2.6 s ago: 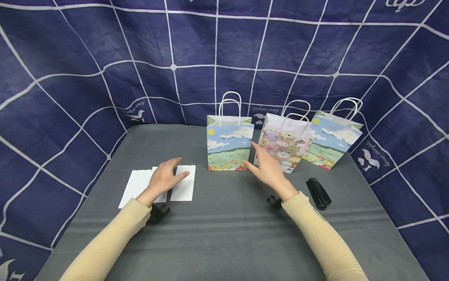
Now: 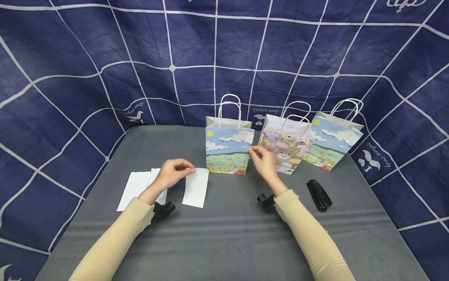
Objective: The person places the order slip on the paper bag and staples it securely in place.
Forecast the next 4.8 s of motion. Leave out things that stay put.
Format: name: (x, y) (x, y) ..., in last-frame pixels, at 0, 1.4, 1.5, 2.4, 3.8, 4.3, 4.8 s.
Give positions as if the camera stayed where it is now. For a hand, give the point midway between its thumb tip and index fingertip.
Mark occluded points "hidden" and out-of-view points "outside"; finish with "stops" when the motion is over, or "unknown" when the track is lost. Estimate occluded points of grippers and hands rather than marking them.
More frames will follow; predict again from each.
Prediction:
landscape-print paper bag: (229, 148) (224, 162) (224, 163) (227, 169) (224, 179) (225, 183) (226, 184)
white order slip: (196, 187) (220, 167) (220, 167) (227, 171) (222, 176) (226, 179) (226, 178)
left hand: (190, 171) (210, 158) (212, 158) (218, 161) (209, 162) (212, 165) (214, 166)
right hand: (247, 150) (244, 162) (244, 163) (240, 165) (240, 172) (237, 161) (238, 166)

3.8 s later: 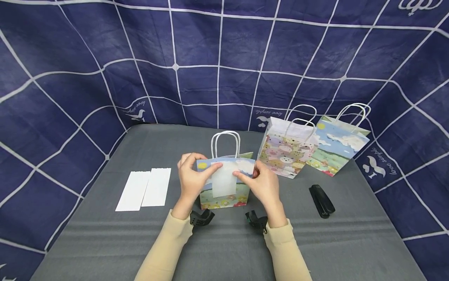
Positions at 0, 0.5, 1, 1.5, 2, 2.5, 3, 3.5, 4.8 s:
right hand: (242, 175) (239, 164) (241, 169) (241, 168) (240, 170) (270, 165) (299, 170) (311, 177) (320, 187)

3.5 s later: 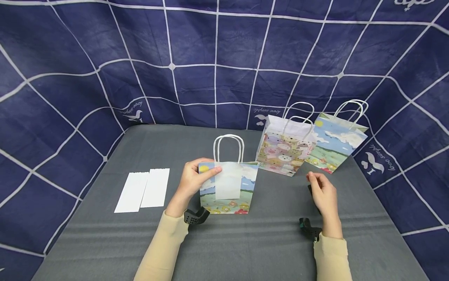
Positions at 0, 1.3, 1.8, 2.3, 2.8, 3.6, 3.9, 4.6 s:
black stapler: hidden (318, 197) (318, 196) (317, 192) (317, 184) (294, 165) (283, 160) (260, 157)
right hand: (310, 175) (319, 184) (320, 186) (320, 180) (318, 173) (297, 149) (286, 143) (260, 141)

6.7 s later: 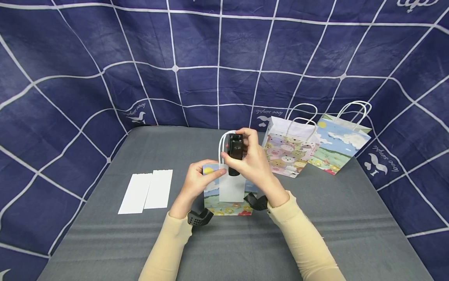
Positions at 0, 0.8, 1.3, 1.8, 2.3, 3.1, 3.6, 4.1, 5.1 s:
left hand: (220, 170) (225, 174) (225, 175) stops
right hand: (228, 144) (228, 150) (226, 152) (234, 149) (249, 153) (239, 174) stops

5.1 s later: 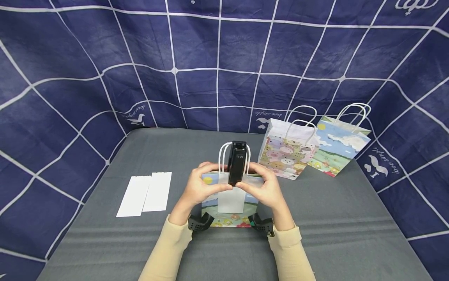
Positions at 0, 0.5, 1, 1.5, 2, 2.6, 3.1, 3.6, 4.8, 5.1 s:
landscape-print paper bag: (229, 200) (232, 200) (230, 197) (230, 195) (221, 177) (214, 161) (210, 152) (205, 147) stops
white order slip: (232, 194) (234, 194) (232, 189) (232, 186) (222, 170) (215, 154) (210, 145) (206, 140) stops
black stapler: (237, 163) (245, 161) (253, 158) (259, 156) (270, 154) (281, 170) (293, 184) (300, 198) (300, 202) (300, 203)
left hand: (226, 180) (222, 174) (218, 169) (214, 166) (202, 151) (198, 134) (192, 127) (188, 122) (173, 133) (164, 148)
right hand: (238, 178) (242, 173) (251, 165) (253, 164) (271, 160) (290, 176) (302, 188) (307, 200) stops

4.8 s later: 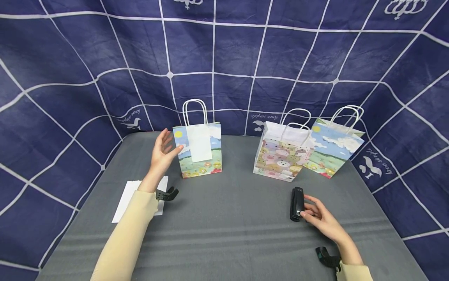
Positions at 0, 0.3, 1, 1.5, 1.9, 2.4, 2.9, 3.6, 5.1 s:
pink cartoon-animal paper bag: (283, 154) (283, 154) (283, 154) (283, 154) (283, 154) (280, 154) (279, 155) (279, 158) (247, 177)
white order slip: (160, 193) (160, 193) (160, 193) (155, 196) (152, 195) (153, 197) (157, 199) (163, 201) (213, 194)
left hand: (169, 137) (160, 152) (146, 178) (144, 184) (145, 185) (149, 186) (149, 185) (153, 181) (203, 173)
right hand: (303, 207) (305, 204) (306, 166) (311, 146) (306, 144) (302, 147) (299, 151) (302, 148) (270, 160)

